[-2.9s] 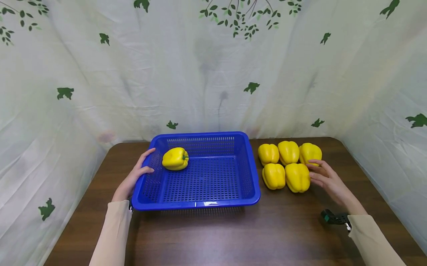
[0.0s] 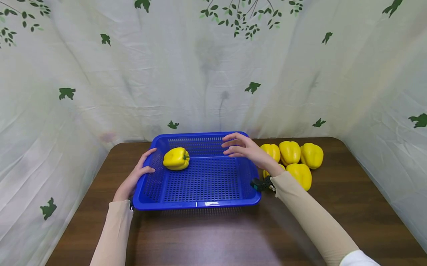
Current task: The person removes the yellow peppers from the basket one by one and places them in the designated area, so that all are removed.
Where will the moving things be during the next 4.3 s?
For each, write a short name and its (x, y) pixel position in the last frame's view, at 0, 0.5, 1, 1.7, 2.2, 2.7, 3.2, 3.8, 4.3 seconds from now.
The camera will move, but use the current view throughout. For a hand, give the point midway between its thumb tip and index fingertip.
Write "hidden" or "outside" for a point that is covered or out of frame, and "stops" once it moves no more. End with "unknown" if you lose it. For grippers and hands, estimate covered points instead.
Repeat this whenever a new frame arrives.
yellow bell pepper: (176, 159) (176, 159) (176, 159) (176, 159) (176, 159) (175, 159) (176, 159) (176, 161) (189, 160)
right hand: (220, 144) (205, 147) (193, 151) (178, 158) (174, 163) (172, 161) (173, 161) (171, 162) (182, 159)

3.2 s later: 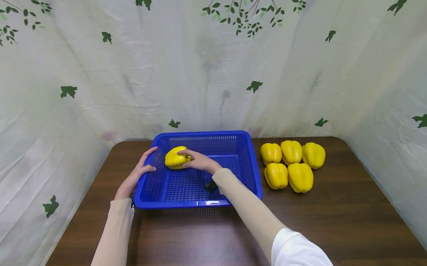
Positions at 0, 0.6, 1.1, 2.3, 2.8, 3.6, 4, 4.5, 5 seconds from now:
yellow bell pepper: (177, 158) (177, 160) (190, 159) (194, 159) (198, 158) (214, 153) (223, 154) (234, 153) (246, 151)
right hand: (174, 159) (172, 160) (183, 158) (187, 155) (192, 150) (209, 146) (218, 146) (230, 145) (242, 144)

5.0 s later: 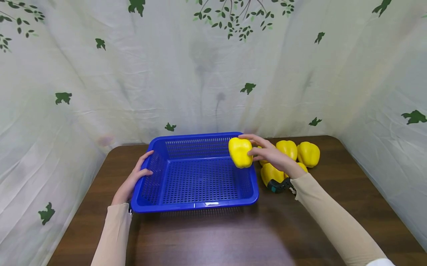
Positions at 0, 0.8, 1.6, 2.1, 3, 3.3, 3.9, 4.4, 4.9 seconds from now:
yellow bell pepper: (241, 152) (257, 151) (274, 152) (287, 153) (309, 159) (315, 161) (321, 173) (319, 177) (319, 177)
right hand: (237, 145) (253, 143) (271, 146) (283, 146) (307, 150) (314, 152) (318, 164) (315, 168) (316, 167)

